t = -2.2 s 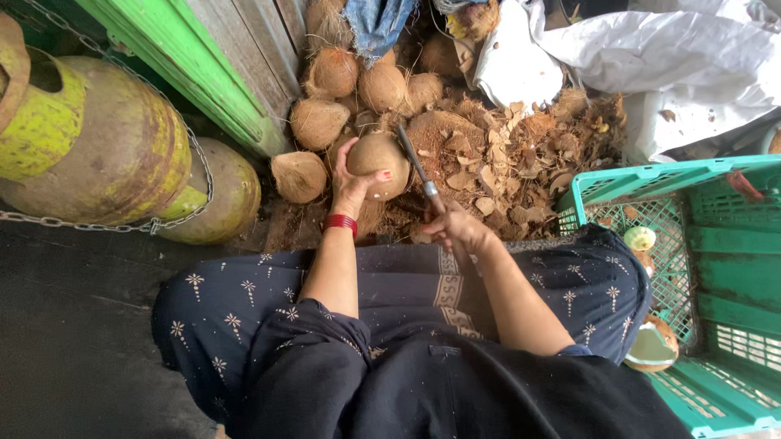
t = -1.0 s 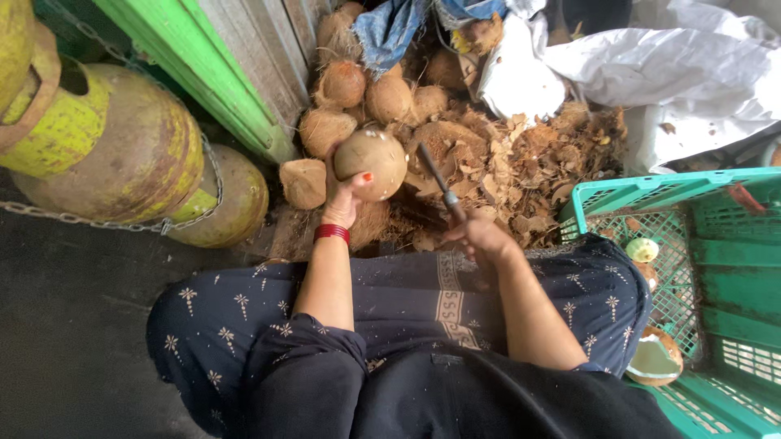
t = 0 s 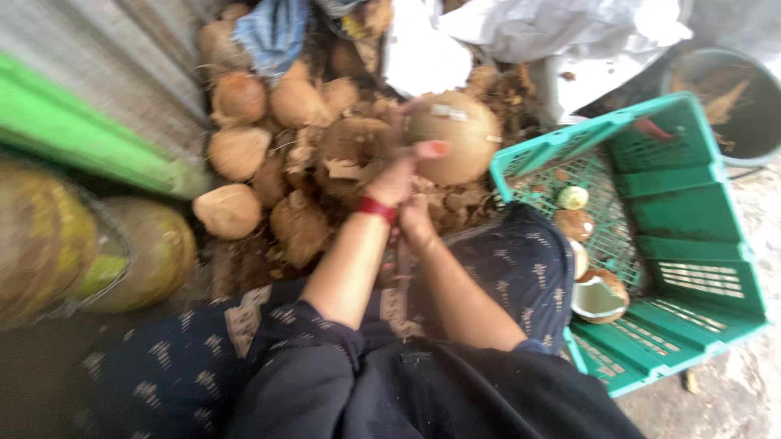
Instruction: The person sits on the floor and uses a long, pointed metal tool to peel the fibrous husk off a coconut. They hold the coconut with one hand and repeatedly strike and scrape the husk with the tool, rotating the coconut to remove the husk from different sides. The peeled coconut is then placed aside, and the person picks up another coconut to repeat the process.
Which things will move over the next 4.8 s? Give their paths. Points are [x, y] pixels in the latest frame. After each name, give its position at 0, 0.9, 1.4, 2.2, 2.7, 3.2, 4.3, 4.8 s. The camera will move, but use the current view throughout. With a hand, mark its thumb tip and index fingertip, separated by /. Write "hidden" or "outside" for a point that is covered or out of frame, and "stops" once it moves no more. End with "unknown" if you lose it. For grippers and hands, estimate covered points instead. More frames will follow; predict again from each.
machete with wooden handle: [364, 197] [379, 192] [417, 194] [404, 200] [411, 201] [401, 178] [443, 152] [421, 156]
smooth peeled coconut: [451, 138] [562, 207] stops
fibrous tan coconut: [228, 210] [228, 210] [244, 218] [245, 221] [248, 220] [345, 163] [342, 158] [338, 159]
left hand: [429, 156]/[421, 117] [344, 151]/[339, 141] [257, 208]/[215, 233] [244, 205]/[208, 230] [234, 223]/[239, 222] [301, 157]/[279, 171] [348, 136]/[309, 130] [344, 139]/[308, 136]
right hand: [386, 210]/[393, 202] [378, 239]/[379, 227] [420, 240]/[424, 232] [411, 244]/[416, 240] [420, 245]/[424, 239] [394, 226]/[400, 211] [399, 212]/[404, 211] [390, 210]/[397, 208]

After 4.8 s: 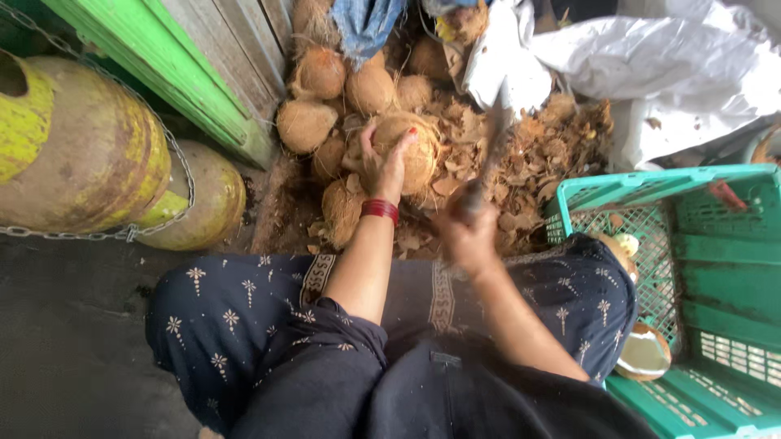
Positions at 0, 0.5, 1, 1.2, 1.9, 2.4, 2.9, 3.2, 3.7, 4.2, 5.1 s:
machete with wooden handle: [486, 168] [479, 158] [439, 188] [468, 182] [525, 166] [486, 131] [441, 172] [440, 196] [449, 178] [432, 183] [481, 169]
fibrous tan coconut: [404, 152] [396, 150] [376, 149] [382, 151] [398, 165] [393, 161] [388, 159] [390, 158] [366, 166] [377, 159] [379, 160]
left hand: [411, 135]/[374, 125] [391, 130]/[360, 129] [396, 139]/[341, 122] [394, 191]/[386, 113] [423, 186]/[401, 126] [404, 168]/[380, 126] [389, 140]/[381, 129] [387, 136]/[369, 127] [385, 161]/[348, 129] [395, 170]/[358, 126] [373, 162]/[344, 131]
right hand: [441, 214]/[449, 213] [446, 215]/[456, 212] [439, 235]/[440, 216] [452, 223]/[457, 215] [454, 196]/[455, 194] [456, 191]/[465, 194] [428, 223]/[434, 212] [432, 222]/[431, 216] [435, 219]/[440, 211] [425, 232]/[430, 224] [462, 210]/[469, 201]

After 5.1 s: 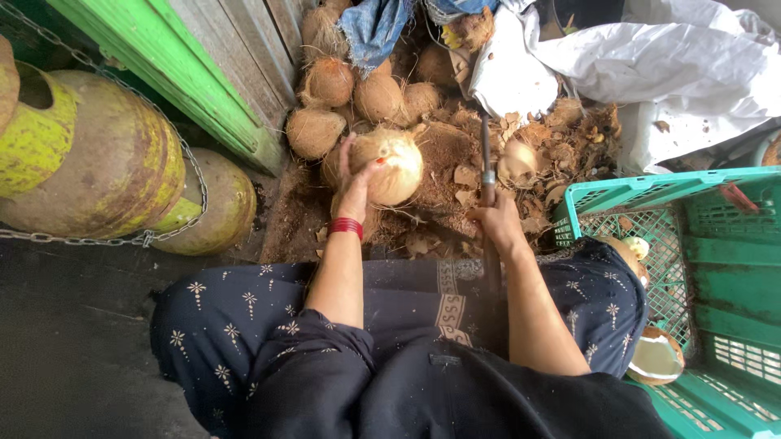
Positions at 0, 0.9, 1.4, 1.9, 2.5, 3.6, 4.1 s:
machete with wooden handle: [488, 173] [434, 197] [466, 176] [444, 188] [454, 181] [478, 179] [459, 187]
left hand: [380, 168]/[352, 137] [409, 185]/[392, 114] [408, 188]/[393, 128] [419, 191]/[395, 117] [411, 188]/[392, 126] [412, 186]/[394, 125] [417, 185]/[396, 121]
right hand: [469, 214]/[477, 205] [433, 244]/[440, 235] [442, 227]/[453, 225] [433, 236]/[446, 233] [439, 234]/[450, 230] [438, 221]/[440, 225] [439, 235]/[440, 226]

